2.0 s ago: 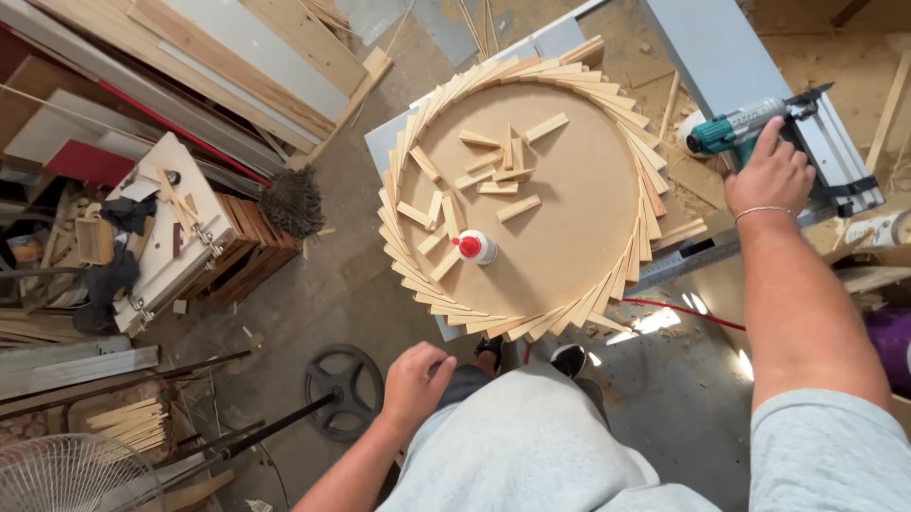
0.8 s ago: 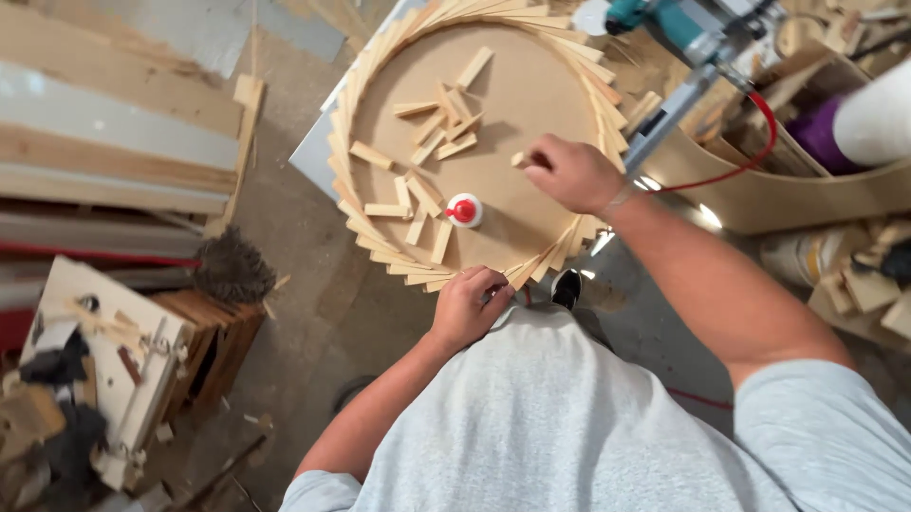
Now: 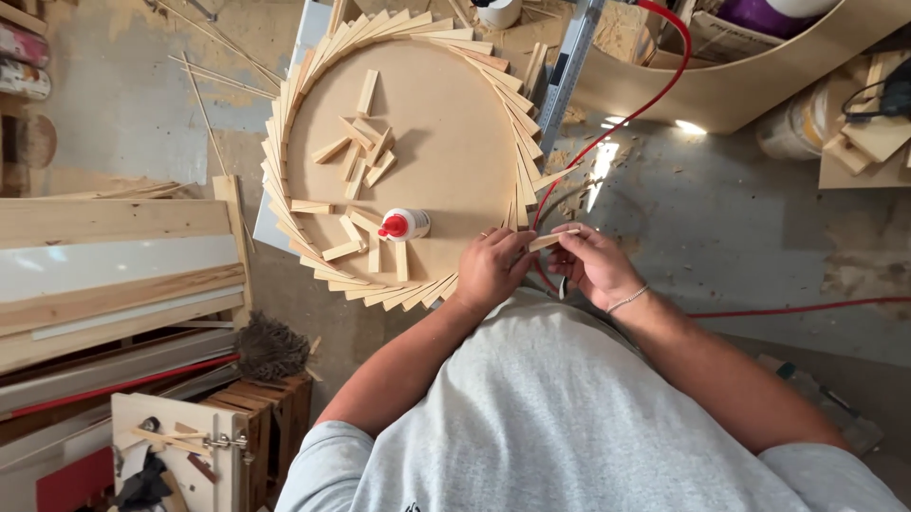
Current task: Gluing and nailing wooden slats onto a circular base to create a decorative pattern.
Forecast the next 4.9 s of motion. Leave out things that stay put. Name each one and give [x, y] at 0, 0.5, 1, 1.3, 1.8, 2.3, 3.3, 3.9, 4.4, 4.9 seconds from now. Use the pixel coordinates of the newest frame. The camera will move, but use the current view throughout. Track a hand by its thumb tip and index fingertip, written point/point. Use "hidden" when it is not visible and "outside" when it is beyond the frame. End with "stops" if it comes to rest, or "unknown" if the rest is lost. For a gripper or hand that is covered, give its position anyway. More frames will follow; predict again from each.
tapered wooden slat: [549, 240] [547, 211] stops
left hand: [535, 256]/[533, 236] [506, 222]/[491, 206] [508, 217]/[496, 206] [511, 210]/[499, 203] [515, 206]/[499, 203] [513, 203]/[498, 202] [517, 197]/[498, 203] [528, 212]/[499, 205] [523, 207]/[499, 207] [519, 201]/[499, 205]
right hand: [564, 237]/[555, 232] [561, 206]/[561, 202] [559, 204]/[559, 200] [560, 203]/[561, 200] [560, 202]/[561, 198] [561, 202]/[562, 199] [558, 202]/[559, 198] [542, 210]/[543, 213] [532, 207]/[530, 210] [530, 204]/[527, 210]

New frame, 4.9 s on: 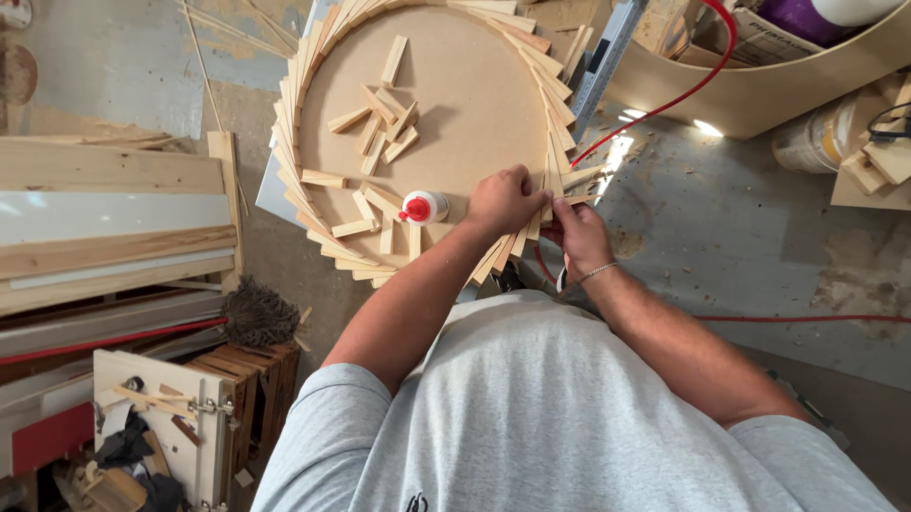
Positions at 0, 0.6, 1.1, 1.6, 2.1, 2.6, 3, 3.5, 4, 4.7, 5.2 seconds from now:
teal and silver pneumatic nail gun: hidden outside outside outside outside outside [740, 253] [633, 274] [598, 265] stops
tapered wooden slat: [574, 201] [574, 200] [581, 179] [581, 175] [580, 178] [582, 178] stops
left hand: [549, 194]/[526, 196] [551, 201]/[522, 197] [558, 184]/[529, 181] [558, 179]/[533, 175] [557, 180]/[532, 174] [560, 180]/[535, 178] [559, 183]/[529, 179] [557, 185]/[531, 183] [560, 181]/[538, 181] [565, 184]/[540, 184] [566, 187]/[541, 185]
right hand: [556, 198]/[552, 203] [564, 198]/[558, 209] [563, 183]/[556, 188] [658, 49]/[675, 51] outside outside/[760, 12] [736, 250]/[716, 234] [634, 275]/[609, 268] [603, 268]/[577, 255] stops

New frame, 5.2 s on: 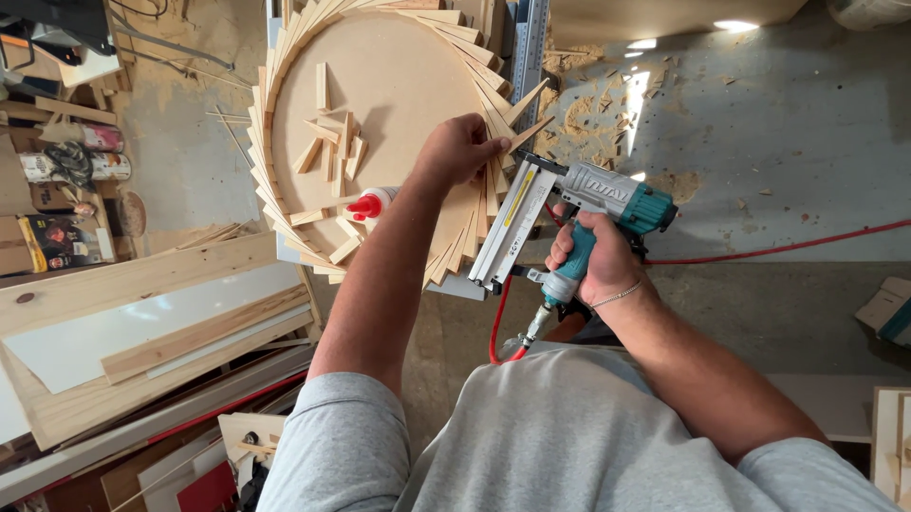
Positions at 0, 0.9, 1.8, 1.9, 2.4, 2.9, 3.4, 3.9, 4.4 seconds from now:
teal and silver pneumatic nail gun: [579, 213] [577, 215] [700, 190] [709, 187] [734, 167] [829, 63] [738, 121] outside outside
left hand: [508, 144]/[483, 151] [506, 147]/[481, 153] [511, 143]/[484, 150] [527, 155]/[488, 150] [514, 160]/[488, 151] [504, 147]/[484, 155] [520, 167]/[492, 152] [512, 157]/[485, 151] [514, 150]/[491, 139]
right hand: [580, 216]/[556, 213] [578, 214]/[554, 211] [696, 188]/[675, 178] [702, 188]/[683, 179] [721, 171]/[699, 173] [804, 83]/[790, 78] [721, 151]/[729, 170] [716, 13]/[747, 14] outside

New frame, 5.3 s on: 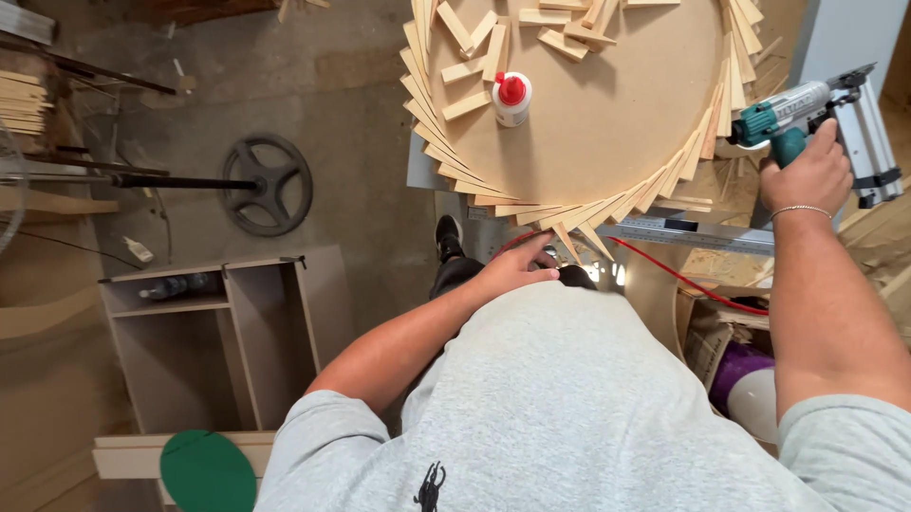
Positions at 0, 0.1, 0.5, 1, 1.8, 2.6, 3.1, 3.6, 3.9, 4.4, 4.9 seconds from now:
teal and silver pneumatic nail gun: [809, 125] [812, 126] [810, 130] [817, 133] [828, 137] [831, 186] stops
tapered wooden slat: [465, 105] [465, 105] [465, 105] [465, 105] [465, 105] [467, 198] [510, 263] [538, 242] [542, 238] [544, 236] [548, 247]
left hand: [557, 273]/[554, 233] [558, 277]/[553, 229] [558, 281]/[552, 231] [521, 251]/[526, 254] [497, 188]/[489, 181] [449, 195]/[463, 186] [493, 256]/[506, 254] [539, 213]/[546, 193] [550, 218]/[549, 207] [542, 224]/[549, 201] [540, 227]/[548, 202]
right hand: [768, 162]/[834, 124] [773, 166]/[830, 125] [773, 171]/[823, 132] [771, 164]/[820, 141] [768, 150]/[843, 129] [517, 238]/[515, 225] [500, 267]/[504, 258] [536, 249]/[547, 242] [542, 247]/[552, 242] [543, 246]/[553, 243] [538, 246]/[532, 250]

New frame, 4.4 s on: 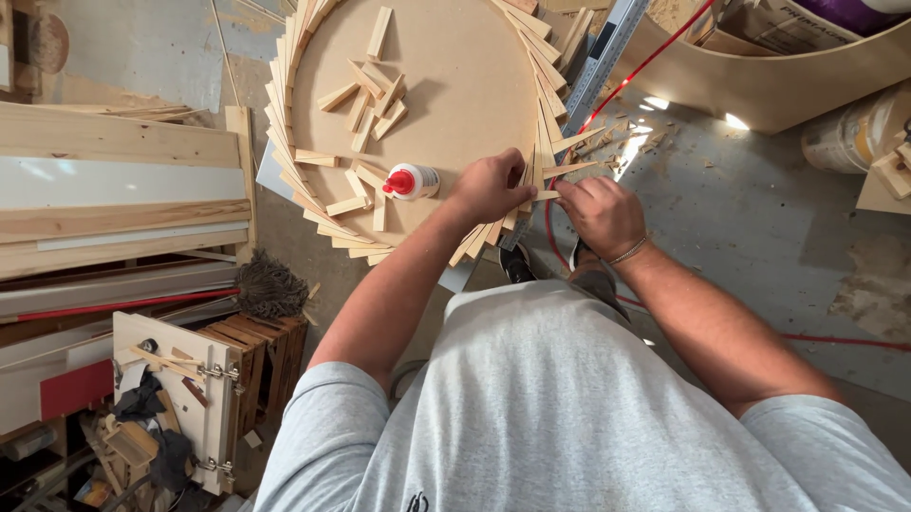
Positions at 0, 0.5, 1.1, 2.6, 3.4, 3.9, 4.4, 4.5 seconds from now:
tapered wooden slat: [548, 195] [561, 194] [562, 195] [563, 139] [562, 136] [559, 138] [566, 132] [564, 132]
left hand: [535, 192]/[516, 177] [538, 195]/[517, 179] [533, 193]/[518, 176] [534, 139]/[517, 130] [540, 144]/[514, 132] [532, 142]/[514, 131] [543, 137]/[516, 128] [544, 142]/[518, 129]
right hand: [557, 199]/[559, 188] [556, 203]/[560, 209] [539, 191]/[538, 201] [548, 151]/[546, 155] outside outside outside outside

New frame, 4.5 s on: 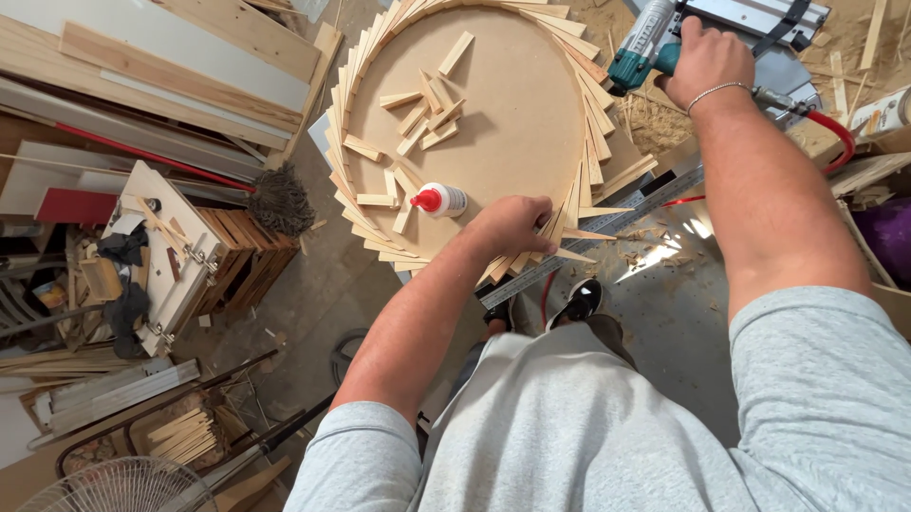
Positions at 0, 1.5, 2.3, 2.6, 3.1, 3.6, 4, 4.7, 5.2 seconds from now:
teal and silver pneumatic nail gun: [680, 38] [535, 360] [537, 342] stops
right hand: [672, 81]/[694, 44] [525, 328]/[539, 336] [527, 324]/[541, 314] [529, 325]/[543, 313] [530, 327]/[546, 311] [525, 321]/[540, 310] stops

